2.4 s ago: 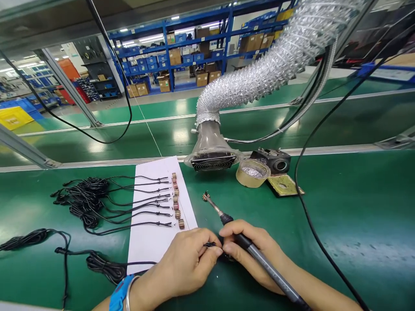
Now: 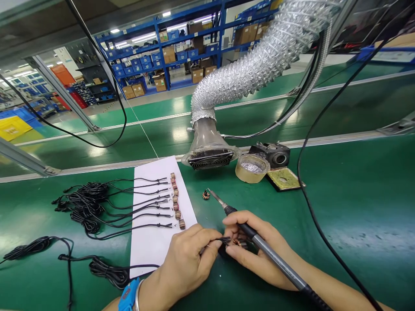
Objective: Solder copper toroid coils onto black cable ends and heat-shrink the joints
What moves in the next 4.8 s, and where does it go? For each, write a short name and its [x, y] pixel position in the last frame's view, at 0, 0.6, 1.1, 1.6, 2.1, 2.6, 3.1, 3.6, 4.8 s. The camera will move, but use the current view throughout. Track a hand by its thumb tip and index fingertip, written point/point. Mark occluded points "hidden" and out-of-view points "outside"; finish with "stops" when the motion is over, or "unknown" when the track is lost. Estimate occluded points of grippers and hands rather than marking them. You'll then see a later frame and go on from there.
soldering iron: [261, 243] [260, 241] [251, 233] [235, 236] [181, 255] [183, 253] [222, 211] [251, 243] [251, 256]
bundled black cable: [110, 272] [101, 277] [81, 288] [60, 293] [72, 224] [74, 222] hidden hidden hidden
copper toroid coil: [239, 239] [245, 241] hidden hidden hidden hidden [178, 231] stops
copper toroid coil: [206, 195] [206, 195] [206, 195] [206, 195] [206, 195] [206, 195] [206, 195] [229, 229] [225, 245]
thin solder wire: [146, 136] [146, 136] [146, 136] [84, 182] [87, 158] [100, 176] [137, 147] [168, 142] [164, 146]
left hand: [216, 243]/[223, 239] [217, 249]/[223, 245] [160, 286]/[166, 263] [67, 285]/[79, 267] [71, 224]/[80, 213] [93, 233]/[101, 229] [152, 254]/[161, 252] [211, 260]/[208, 252] [220, 253]/[224, 236]
right hand: [230, 247]/[225, 226] [231, 241]/[230, 230] [233, 245]/[230, 231] [215, 246]/[215, 231] [175, 239]/[162, 239] [172, 238]/[163, 234] [209, 205]/[219, 196] [228, 234]/[234, 226] [235, 246]/[235, 244]

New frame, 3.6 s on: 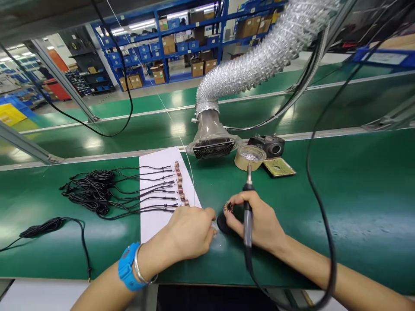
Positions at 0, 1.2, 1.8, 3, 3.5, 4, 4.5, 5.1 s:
soldering iron: [248, 216] [247, 226] [252, 216] [255, 219] [256, 220] [263, 224] [256, 224] [253, 221]
copper toroid coil: [229, 207] [225, 222] [229, 218] [231, 219] [230, 214] [230, 217] [228, 216] [229, 220]
thin solder wire: [176, 130] [168, 134] [167, 131] [173, 132] [169, 133] [171, 132] [171, 133] [167, 137]
left hand: [214, 229]/[211, 225] [221, 227]/[223, 215] [225, 229]/[226, 214] [226, 218]/[226, 221] [230, 211]/[225, 220] [221, 214]/[220, 222] [224, 224]/[229, 218] [225, 227]/[225, 221]
right hand: [228, 210]/[234, 203] [234, 220]/[235, 218] [235, 210]/[236, 205] [240, 212]/[238, 205] [241, 212]/[239, 205] [248, 216]/[245, 212] [247, 221]/[238, 210] [243, 221]/[235, 205]

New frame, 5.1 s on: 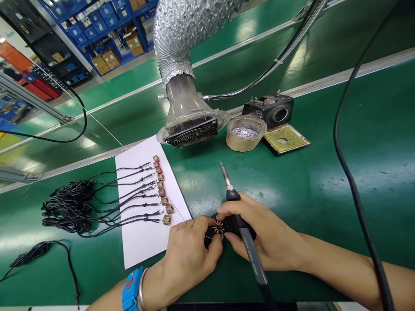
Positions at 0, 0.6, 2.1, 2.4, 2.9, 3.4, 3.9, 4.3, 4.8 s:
soldering iron: [245, 233] [252, 237] [263, 246] [251, 241] [251, 239] [250, 246] [251, 237] [247, 236] [246, 234]
thin solder wire: [115, 138] [110, 129] [120, 125] [121, 120] [123, 125] [120, 131] [118, 126] [114, 123] [125, 120]
left hand: [215, 235]/[215, 224] [207, 226]/[209, 234] [206, 233]/[209, 232] [228, 225]/[216, 231] [216, 224]/[215, 235] [210, 223]/[207, 224] [208, 232]/[208, 228] [207, 232]/[210, 230] [206, 234]/[224, 228]
right hand: [234, 230]/[220, 215] [232, 223]/[227, 219] [243, 231]/[234, 221] [236, 228]/[229, 222] [236, 227]/[226, 217] [233, 229]/[220, 224] [235, 227]/[221, 211] [234, 229]/[219, 209] [233, 228]/[217, 205]

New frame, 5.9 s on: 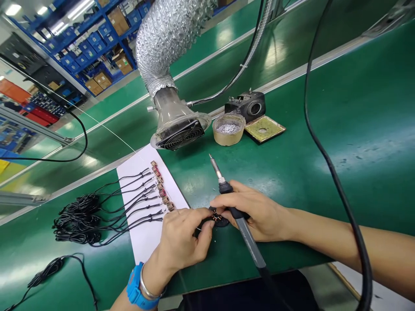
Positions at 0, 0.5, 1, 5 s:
bundled black cable: [47, 271] [47, 271] [47, 271] [105, 286]
thin solder wire: [120, 139] [116, 148] [119, 138] hidden
left hand: [209, 224]/[213, 216] [214, 227]/[214, 232] [205, 223]/[208, 217] [202, 220]/[203, 220]
right hand: [226, 213]/[213, 206] [231, 210]/[216, 197] [226, 212]/[213, 210] unknown

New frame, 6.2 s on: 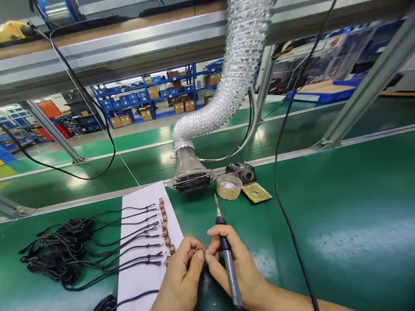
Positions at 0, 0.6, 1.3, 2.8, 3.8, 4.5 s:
soldering iron: [228, 257] [232, 259] [230, 267] [229, 276] [285, 277] [287, 284]
bundled black cable: [107, 303] outside outside [98, 310] [103, 309] [104, 308]
copper toroid coil: hidden hidden [209, 270] [211, 265] [220, 269] [220, 269]
thin solder wire: [130, 170] [134, 167] [137, 168] [135, 173] [136, 177] [137, 178]
left hand: [202, 249]/[205, 259] [203, 248]/[198, 262] [207, 268]/[202, 279] [206, 265]/[206, 270] [204, 268]/[207, 276] [205, 268]/[208, 276]
right hand: [207, 254]/[209, 235] [210, 256]/[209, 238] [213, 263]/[208, 249] [217, 261]/[205, 252] [259, 268]/[251, 262] [254, 276]/[247, 267]

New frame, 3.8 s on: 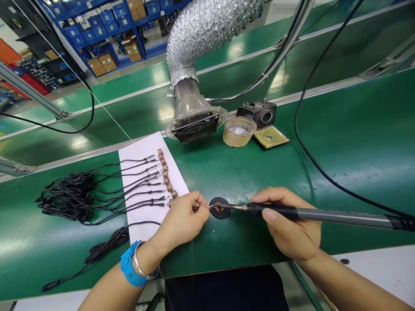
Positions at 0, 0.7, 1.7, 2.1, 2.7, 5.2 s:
soldering iron: [295, 213] [297, 220] [302, 237] [303, 236] [308, 227] hidden
bundled black cable: [109, 244] [110, 244] [111, 243] [111, 243] [115, 243] [100, 261]
thin solder wire: [117, 123] [119, 124] [121, 123] [119, 125] [127, 127] hidden
left hand: [204, 208]/[206, 213] [205, 208]/[207, 213] [205, 209]/[207, 214] [206, 204]/[206, 213] [207, 196]/[208, 210] [216, 220]/[218, 224]
right hand: [265, 207]/[255, 202] [258, 214]/[251, 207] [262, 229]/[252, 216] [263, 226]/[253, 213] [266, 217]/[260, 203] unknown

